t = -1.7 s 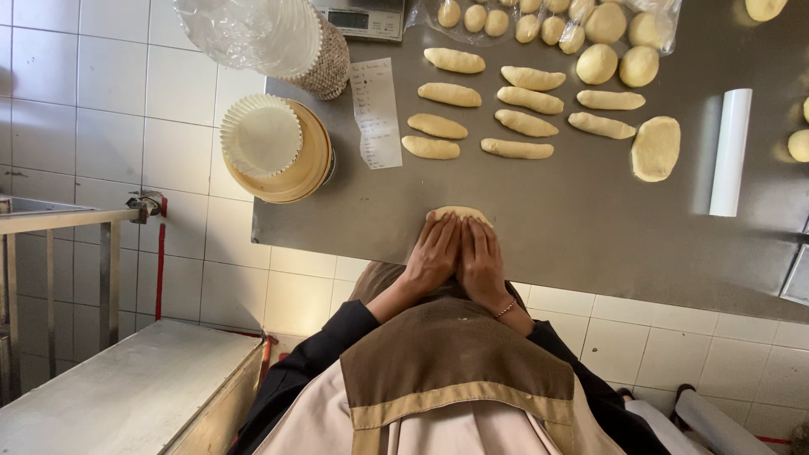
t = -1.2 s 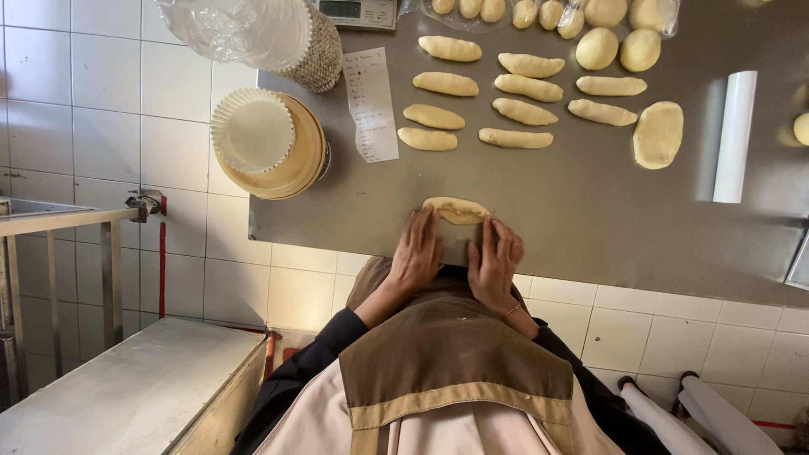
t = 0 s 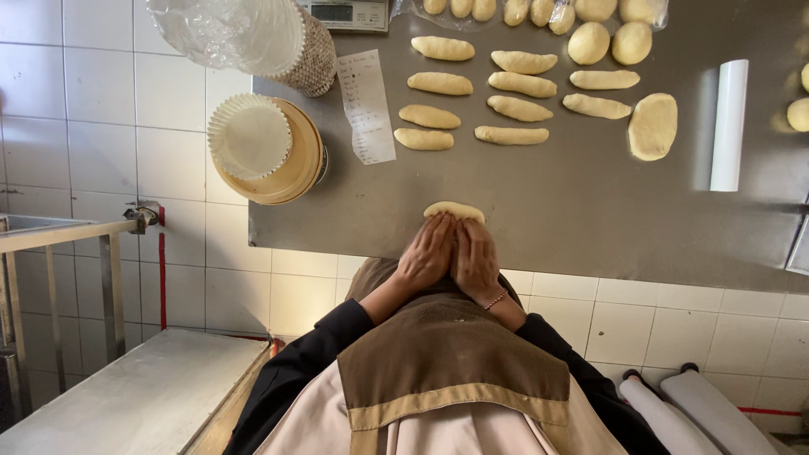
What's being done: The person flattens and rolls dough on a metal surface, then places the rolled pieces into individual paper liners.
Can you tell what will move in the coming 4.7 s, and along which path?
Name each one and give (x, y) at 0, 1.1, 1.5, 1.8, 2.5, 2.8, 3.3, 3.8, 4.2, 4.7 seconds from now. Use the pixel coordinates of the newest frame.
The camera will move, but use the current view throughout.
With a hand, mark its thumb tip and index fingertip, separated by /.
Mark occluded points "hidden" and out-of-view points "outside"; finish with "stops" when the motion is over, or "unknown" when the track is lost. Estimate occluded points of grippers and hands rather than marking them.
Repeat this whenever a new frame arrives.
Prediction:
dough log: (454, 212) (460, 230) (448, 255) (521, 211) (622, 120) (636, 116) (612, 127) stops
dough piece: (652, 126) (652, 126) (652, 126) (652, 126) (659, 110) (641, 122) (674, 163) (490, 187) (493, 183) (487, 198)
left hand: (448, 247)/(450, 222) (455, 241)/(452, 204) (438, 265)/(445, 231) (508, 221)/(513, 204) (618, 117)/(615, 93) (664, 109)/(672, 86) (693, 180)/(699, 114) (461, 204)/(471, 194) (494, 189)/(491, 157) (481, 234)/(482, 201)
right hand: (451, 242)/(458, 221) (447, 249)/(487, 213) (447, 267)/(461, 223) (536, 224)/(539, 192) (673, 114)/(683, 103) (675, 84)/(676, 64) (734, 143)/(744, 133) (536, 201)/(535, 195) (493, 185)/(495, 156) (488, 230)/(493, 202)

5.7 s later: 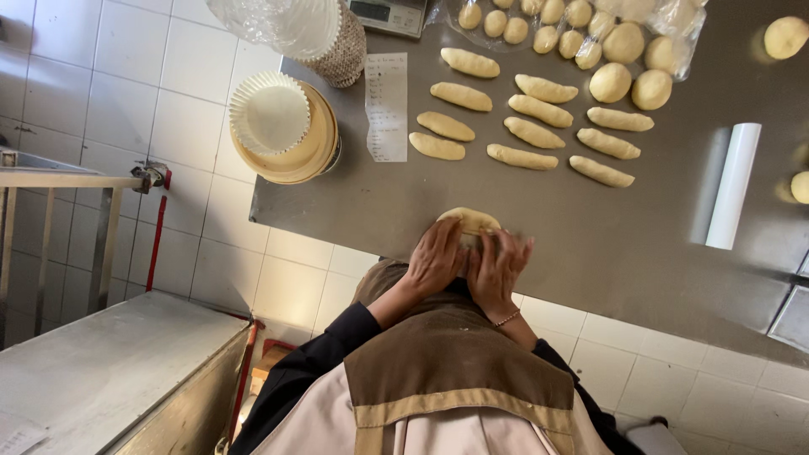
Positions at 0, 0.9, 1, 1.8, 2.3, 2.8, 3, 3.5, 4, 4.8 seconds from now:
dough piece: (469, 222) (471, 225) (469, 226) (462, 233) (465, 243) (462, 221) (441, 167) (438, 179) stops
left hand: (466, 252)/(461, 222) (461, 259)/(466, 236) (460, 256)/(463, 233) (453, 262)/(453, 244) (451, 256)/(458, 225) (411, 212)/(451, 207) (432, 172)/(433, 143) (424, 172)/(419, 155) (432, 136)/(438, 115) (432, 150)/(434, 136)
right hand: (467, 251)/(483, 228) (467, 252)/(474, 231) (462, 252)/(476, 231) (461, 258)/(470, 239) (464, 259)/(478, 222) (473, 236)/(473, 202) (458, 179)/(458, 160) (459, 182)/(466, 166) (456, 149)/(462, 130) (464, 168)/(471, 149)

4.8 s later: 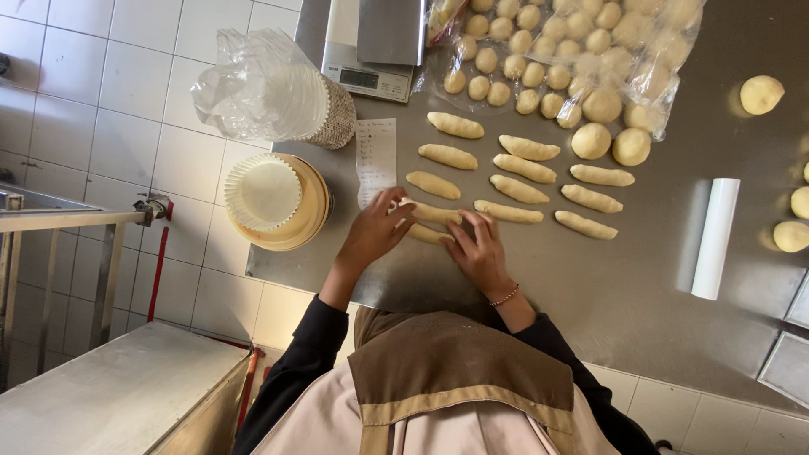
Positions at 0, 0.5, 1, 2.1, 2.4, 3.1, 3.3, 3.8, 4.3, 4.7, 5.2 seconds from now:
left hand: (410, 220)/(413, 208) (411, 228)/(424, 212) (409, 212)/(410, 195) (421, 156)/(435, 147) (434, 159)/(436, 146) (511, 150)/(524, 140) (508, 135)/(517, 130) (510, 173)/(529, 158) (507, 170)/(524, 158) (514, 169)/(524, 159) (496, 165)/(508, 157)
right hand: (442, 237)/(448, 220) (437, 241)/(438, 217) (451, 233)/(449, 218) (463, 165)/(460, 151) (468, 166)/(469, 155) (543, 151)/(538, 140) (565, 149)/(558, 138) (543, 184)/(546, 164) (544, 183)/(543, 161) (541, 182)/(543, 162) (547, 180)/(556, 174)

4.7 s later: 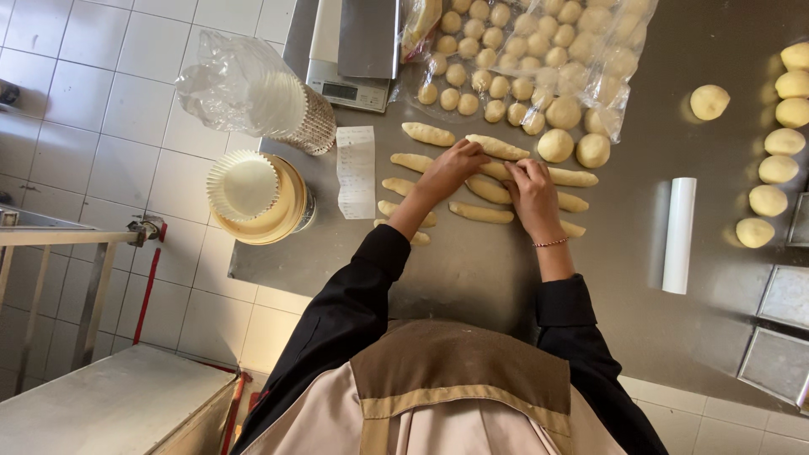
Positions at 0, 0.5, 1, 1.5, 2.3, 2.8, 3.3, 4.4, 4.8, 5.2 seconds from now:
dough log: (573, 230) (573, 230) (573, 230) (573, 230) (573, 230) (559, 228) (545, 233) stops
dough log: (571, 202) (571, 202) (571, 202) (571, 202) (571, 202) (571, 202) (566, 211) (551, 206) stops
dough log: (571, 177) (571, 177) (571, 177) (571, 177) (571, 177) (571, 177) (571, 177) (572, 183) (556, 188) (556, 188)
clear plastic sheet: (554, 57) (554, 57) (554, 57) (554, 57) (554, 57) (554, 57) (554, 57) (554, 57) (554, 57) (558, 33)
left hand: (481, 170)/(489, 160) (463, 166)/(473, 158) (469, 181)/(483, 156) (461, 191)/(468, 186) (454, 223)/(463, 217) (537, 227)/(553, 220) (545, 223)/(552, 209) (547, 187)/(561, 179) (554, 181)/(554, 167) (562, 176)/(563, 164)
right hand: (506, 181)/(506, 161) (511, 178)/(518, 171) (502, 189)/(510, 175) (499, 199)/(503, 190) (500, 234)/(503, 225) (562, 237)/(569, 220) (581, 226)/(594, 215) (593, 193)/(595, 183) (605, 160)/(631, 150) (554, 117)/(553, 110)

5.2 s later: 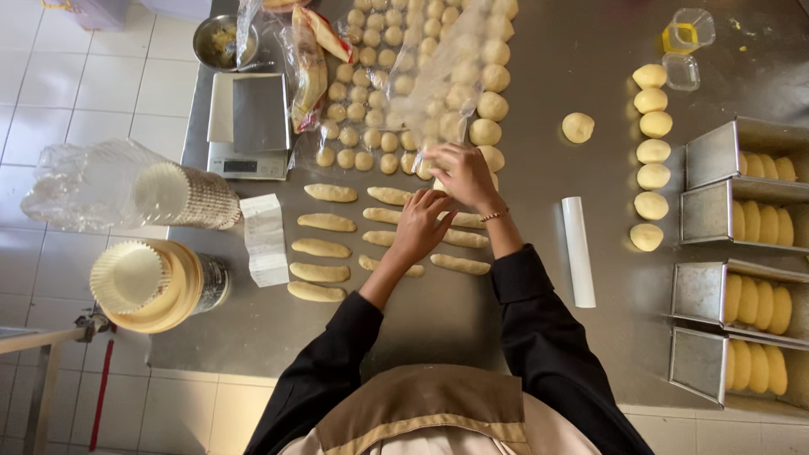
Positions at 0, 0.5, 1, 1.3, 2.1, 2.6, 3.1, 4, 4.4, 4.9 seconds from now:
round dough piece: (578, 128) (584, 126) (447, 306) (455, 314) (432, 340) (409, 341) (410, 331) (399, 329) stops
round dough piece: (492, 183) (492, 183) (492, 183) (493, 178) (514, 316) (514, 316) (514, 316) (499, 315) (500, 318) (505, 321)
white rolling pin: (578, 252) (578, 252) (578, 252) (578, 252) (593, 251) (406, 357) (399, 347) (505, 332) (506, 355) (513, 317)
clear plastic sheet: (442, 82) (410, 154) stops
left hand: (454, 213)/(453, 202) (464, 229)/(464, 218) (435, 280)/(438, 266) (464, 328)/(466, 294) (433, 355)/(433, 326) (410, 357)/(403, 323) (405, 343)/(385, 298) (501, 324)/(487, 286) (494, 359)/(474, 319) (505, 315)/(487, 276)
right hand: (440, 159)/(438, 153) (574, 127)/(586, 114) (459, 302)/(463, 268) (484, 188)/(487, 166) (580, 265)/(610, 256) (410, 371)/(417, 347) (414, 334)/(429, 302) (514, 328)/(528, 307) (516, 363)/(531, 332) (528, 306)/(534, 271)

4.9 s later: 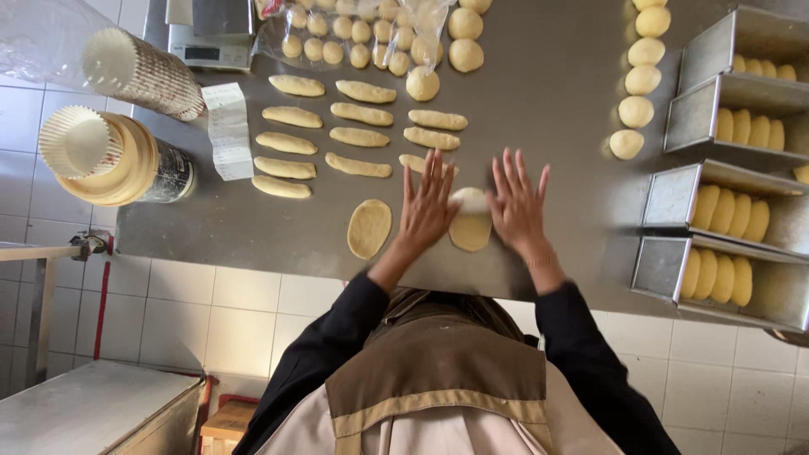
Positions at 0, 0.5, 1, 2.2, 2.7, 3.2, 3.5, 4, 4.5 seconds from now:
round dough piece: (369, 229) (369, 229) (379, 234) (372, 236) (371, 236) (373, 241) (375, 247) (374, 254) (379, 259)
white rolling pin: (470, 201) (460, 260) (544, 202) (525, 199) stops
left hand: (464, 202)/(446, 161) (418, 273)/(432, 245) (375, 228)/(366, 201) (334, 224)/(335, 206) (357, 265)/(354, 238) (352, 260)/(341, 233) (361, 279)/(358, 255) (361, 280)/(350, 263) (361, 298)/(359, 272)
right hand: (486, 191)/(495, 157) (479, 278)/(489, 251) (542, 219)/(565, 211) (391, 232)/(389, 213) (356, 259)/(357, 239) (359, 255)/(363, 234) (362, 272)/(364, 252) (363, 276)/(366, 257) (362, 290)/(363, 272)

